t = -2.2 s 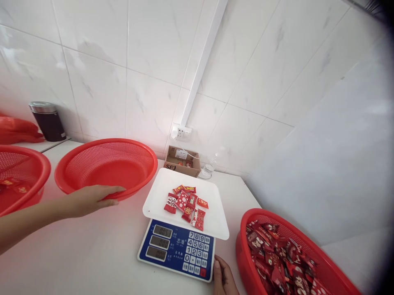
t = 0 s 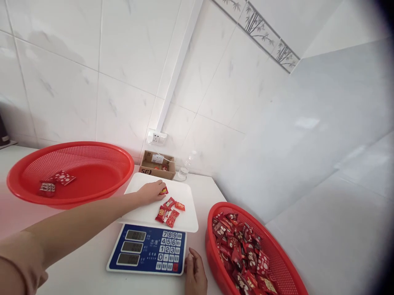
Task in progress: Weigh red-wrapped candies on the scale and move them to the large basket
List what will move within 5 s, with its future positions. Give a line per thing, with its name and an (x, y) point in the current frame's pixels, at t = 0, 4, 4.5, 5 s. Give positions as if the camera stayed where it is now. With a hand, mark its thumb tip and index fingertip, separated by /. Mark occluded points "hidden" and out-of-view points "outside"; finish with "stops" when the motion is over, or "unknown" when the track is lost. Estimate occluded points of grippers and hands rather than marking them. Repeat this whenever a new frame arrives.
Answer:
small red and gold candy: (164, 191) hidden (104, 171) (104, 171)
right hand: (191, 254)/(188, 250) (227, 230)/(230, 221) (229, 227)/(233, 228) (211, 203)/(206, 204)

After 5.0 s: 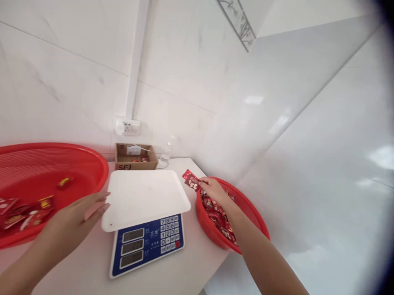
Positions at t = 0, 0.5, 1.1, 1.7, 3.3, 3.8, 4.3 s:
red candy with gold lettering: (188, 175) (142, 186) stops
red candy with round white label: (193, 184) (158, 188) (150, 193) hidden (159, 201) stops
red and black candy: hidden (176, 195) (143, 206) stops
red patterned candy: hidden hidden hidden hidden hidden (223, 205) (175, 184)
right hand: (198, 183)/(193, 185) (165, 186)/(163, 186) (150, 187)/(150, 178) (148, 207)/(149, 192) (214, 217)/(210, 199) (224, 211)/(218, 204) (173, 185)/(173, 174)

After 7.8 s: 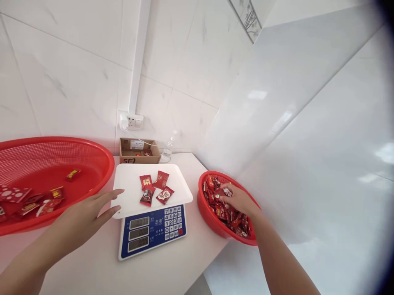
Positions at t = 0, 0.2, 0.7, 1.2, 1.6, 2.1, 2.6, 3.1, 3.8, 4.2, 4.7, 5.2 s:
red candy with gold lettering: (146, 181) (146, 181) (146, 181) (146, 181) (146, 181) (146, 181) (140, 184) (137, 186) stops
dark red candy: (219, 193) (193, 184) (171, 185) (171, 185) (171, 185) (171, 185) (171, 185) (171, 185) (171, 185) (171, 185) (171, 189) (196, 186)
white candy with red characters: (227, 192) (199, 178) (185, 173) (176, 170) (166, 163) (157, 169) (159, 170) (158, 170) (158, 176) stops
left hand: (117, 204)/(122, 191) (116, 205)/(121, 191) (115, 206)/(121, 191) (116, 206)/(121, 191) (115, 206)/(121, 192) (115, 206)/(121, 190) (116, 208)/(122, 192) (116, 210)/(122, 193) (113, 206)/(117, 191) (109, 198)/(112, 194) (114, 201)/(118, 194) (112, 202)/(116, 193)
right hand: (219, 197)/(218, 191) (193, 181)/(193, 175) (186, 174)/(184, 165) (177, 169)/(180, 162) (170, 163)/(166, 157) (161, 173)/(160, 172) (141, 199)/(136, 188) (159, 176)/(158, 170) (177, 189)/(176, 179) (204, 215)/(203, 213) (174, 189)/(176, 182) (199, 190)/(199, 182)

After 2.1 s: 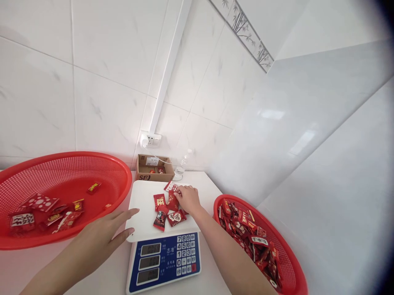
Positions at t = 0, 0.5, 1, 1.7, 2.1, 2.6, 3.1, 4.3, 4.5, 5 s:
red candy with gold lettering: (159, 202) (155, 203) (152, 205) stops
dark red candy: (186, 208) (186, 208) (186, 208) (186, 208) (186, 208) (186, 212) (214, 212) hidden hidden hidden
white candy with red characters: (172, 188) (174, 189) (173, 189) (173, 195) stops
left hand: (131, 227)/(137, 209) (132, 229)/(138, 210) (132, 231)/(138, 212) (130, 226)/(134, 209) (128, 218)/(130, 213) (132, 222)/(135, 213) (130, 222)/(133, 212) (133, 228)/(139, 215) stops
right hand: (175, 192)/(174, 191) (155, 221)/(151, 207) (173, 196)/(172, 189) (193, 214)/(191, 202) (224, 250)/(221, 247) (189, 213)/(190, 204) (216, 218)/(216, 208) (152, 184)/(156, 179) (175, 187)/(178, 203) (182, 201)/(177, 196)

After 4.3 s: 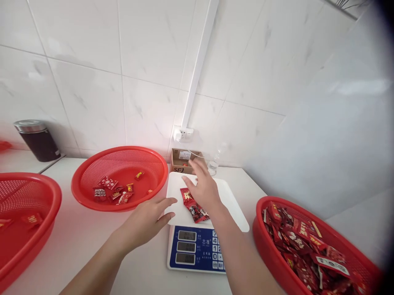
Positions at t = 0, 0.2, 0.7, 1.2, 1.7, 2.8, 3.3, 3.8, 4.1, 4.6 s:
white candy with red characters: (207, 189) (207, 189) (207, 189) (209, 193) (213, 197) stops
right hand: (187, 175)/(190, 170) (211, 179)/(214, 196) (217, 195)/(211, 190) (210, 198)/(208, 193) (244, 175)/(270, 152) (186, 210)/(186, 196) (194, 217)/(190, 207) (214, 205)/(210, 196) (213, 208)/(209, 198) (206, 214)/(201, 205)

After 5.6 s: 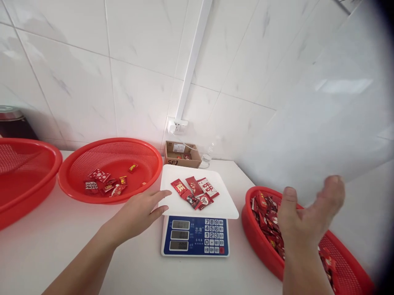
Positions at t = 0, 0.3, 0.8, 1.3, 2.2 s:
right hand: (282, 188)/(325, 174) (260, 190)/(288, 176) (258, 156)/(295, 139) (218, 181)/(223, 198) (198, 202)/(186, 198)

